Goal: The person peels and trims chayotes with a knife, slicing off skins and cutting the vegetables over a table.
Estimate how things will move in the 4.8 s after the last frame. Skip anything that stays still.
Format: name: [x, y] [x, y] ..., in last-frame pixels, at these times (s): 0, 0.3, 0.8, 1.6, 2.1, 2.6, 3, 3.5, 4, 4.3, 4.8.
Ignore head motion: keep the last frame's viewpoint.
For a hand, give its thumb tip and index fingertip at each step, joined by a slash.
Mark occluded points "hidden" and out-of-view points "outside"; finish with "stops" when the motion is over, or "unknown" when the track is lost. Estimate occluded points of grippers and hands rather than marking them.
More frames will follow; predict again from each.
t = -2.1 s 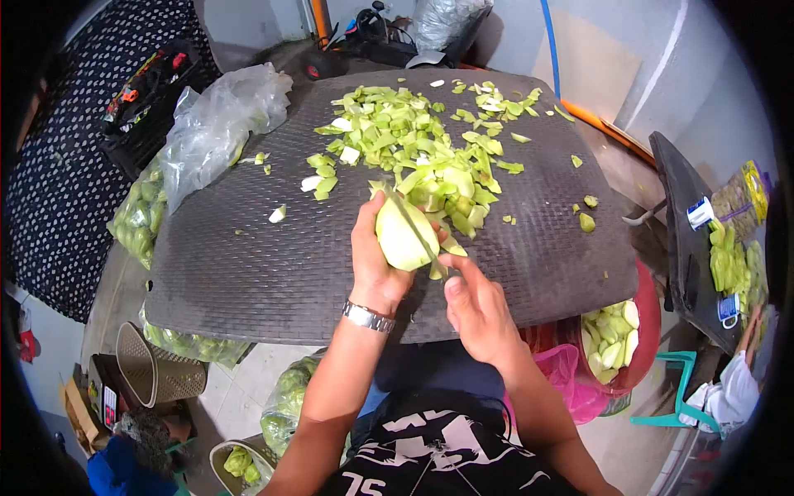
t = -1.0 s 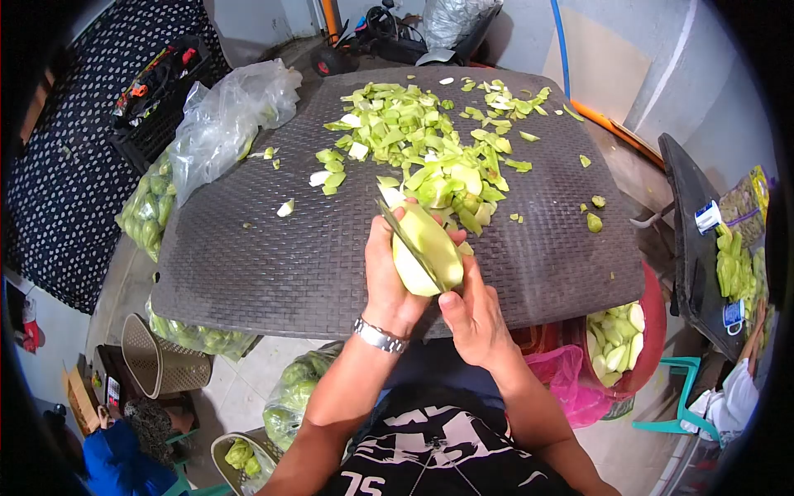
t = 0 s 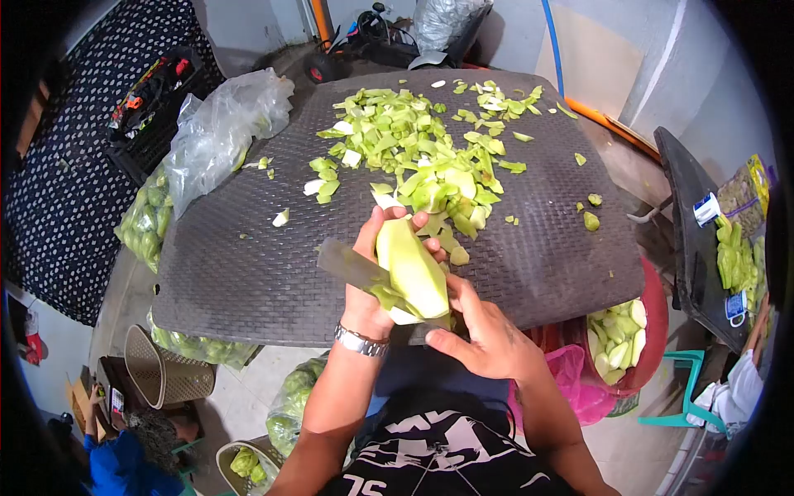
kitchen knife with black handle: [399, 301] [413, 278] [392, 258] [360, 269] [362, 266] [359, 247] [359, 248] [359, 248] [363, 216] [360, 224] [343, 224]
peeled chayote, main piece: [412, 270] [414, 264] [410, 256] [404, 254] [401, 251] [400, 245] [396, 246] [398, 245] [406, 227] [403, 232] [399, 242]
left hand: [372, 211]/[403, 214] [341, 230]/[393, 207] [421, 264]/[383, 209] [401, 267]/[386, 207] [406, 266]/[372, 209] [405, 240]/[378, 201] [410, 244]/[371, 208] [413, 240]/[402, 217] [418, 214]/[412, 199] [412, 220]/[404, 207] [395, 222]/[400, 206]
right hand: [430, 330]/[444, 268] [437, 310]/[452, 241] [432, 304]/[438, 243] [433, 311]/[448, 232] [428, 300]/[429, 242] [430, 291]/[436, 224] [419, 293]/[441, 226] [422, 288]/[435, 225] [424, 269]/[447, 214] [420, 271]/[444, 218] [421, 280]/[452, 215]

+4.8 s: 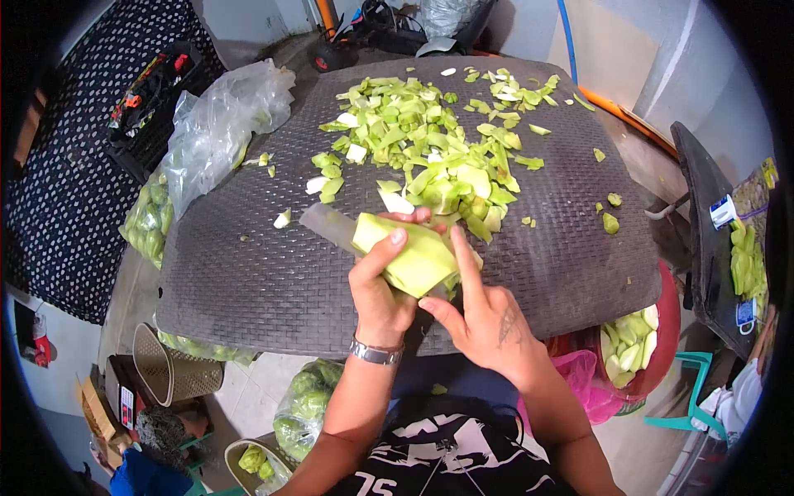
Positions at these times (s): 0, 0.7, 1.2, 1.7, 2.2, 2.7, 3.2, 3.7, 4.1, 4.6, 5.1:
kitchen knife with black handle: [345, 234] [338, 228] [340, 317] [358, 332] [368, 311] [436, 287] [454, 182] [437, 183] [453, 226] [470, 244] [470, 244]
peeled chayote, main piece: [407, 254] [395, 254] [401, 293] [410, 298] [414, 283] [410, 262] [436, 255] [399, 248] [405, 234] [411, 207] [409, 208]
left hand: [402, 234]/[408, 213] [393, 237]/[391, 217] [361, 243]/[420, 249] [396, 250]/[435, 259] [375, 237]/[418, 231] [368, 226]/[409, 210] [399, 232]/[435, 212] [402, 231]/[410, 219] [406, 213]/[419, 211] [407, 168]/[430, 181] [397, 163]/[426, 178]
right hand: [430, 296]/[466, 224] [412, 295]/[455, 230] [424, 329]/[442, 227] [439, 331]/[438, 228] [435, 330]/[459, 230] [444, 304]/[448, 223] [450, 213]/[460, 182] [449, 221]/[463, 183] [476, 250]/[479, 214] [441, 370]/[459, 345] [431, 350]/[431, 329]

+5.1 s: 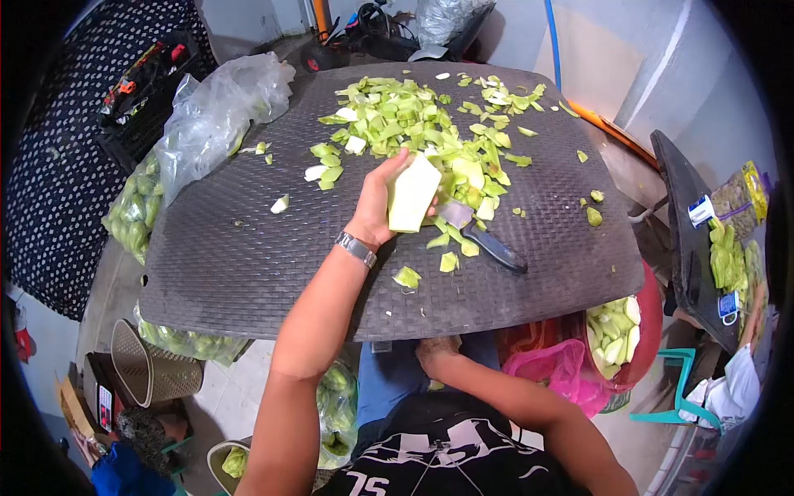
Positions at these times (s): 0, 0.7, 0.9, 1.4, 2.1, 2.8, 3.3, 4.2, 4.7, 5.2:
kitchen knife with black handle: [468, 228] [468, 228] [468, 228] [468, 228] [468, 228] [464, 220] [500, 149] [386, 203] [396, 187] [457, 170]
peeled chayote, main piece: [412, 192] [408, 190] [403, 186] [400, 182] [405, 166] [396, 158] [393, 155] [381, 168] [386, 176] [378, 176]
peeled chayote half: [449, 362] [462, 381] [465, 304] [427, 247] stops
left hand: [403, 149]/[428, 165] [402, 152]/[423, 161] [405, 157]/[419, 163] [391, 146]/[407, 155] [383, 157]/[405, 162] [399, 184]/[404, 145] [363, 140]/[397, 134] [373, 153]/[398, 151] [374, 160]/[385, 158] [355, 153]/[383, 148]
right hand: [421, 344]/[420, 323] [470, 388]/[453, 365] [466, 318]/[450, 280] [435, 397]/[428, 392] [445, 384]/[436, 377] [492, 247]/[486, 211] [507, 188]/[520, 187] [388, 229]/[412, 144] [407, 204]/[422, 165] [463, 160]/[440, 187]

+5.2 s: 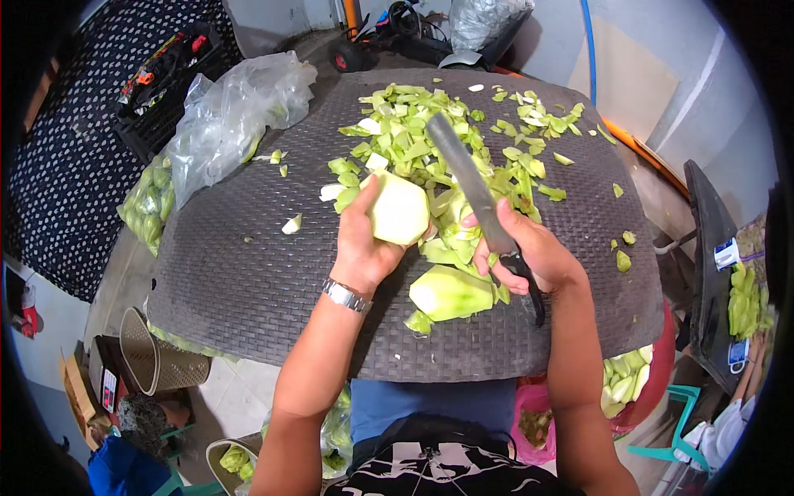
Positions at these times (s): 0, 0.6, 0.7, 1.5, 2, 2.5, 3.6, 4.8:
kitchen knife with black handle: [486, 213] [442, 236] [441, 237] [429, 247] [426, 246] [434, 252] [407, 272] [410, 277]
peeled chayote, main piece: [398, 208] [382, 201] [382, 201] [375, 199] [378, 198] [381, 201] [394, 209] [402, 215]
left hand: [374, 180]/[406, 175] [351, 174]/[382, 165] [350, 174]/[381, 166] [344, 175]/[390, 165] [346, 176]/[393, 164] [346, 177]/[386, 164] [351, 185]/[399, 176] [361, 190]/[406, 183]
right hand: [494, 207]/[466, 228] [450, 252]/[443, 205] [449, 254]/[441, 207] [434, 267]/[428, 217] [433, 267]/[427, 214] [436, 270]/[428, 226] [425, 318]/[413, 273] [431, 326]/[422, 279]

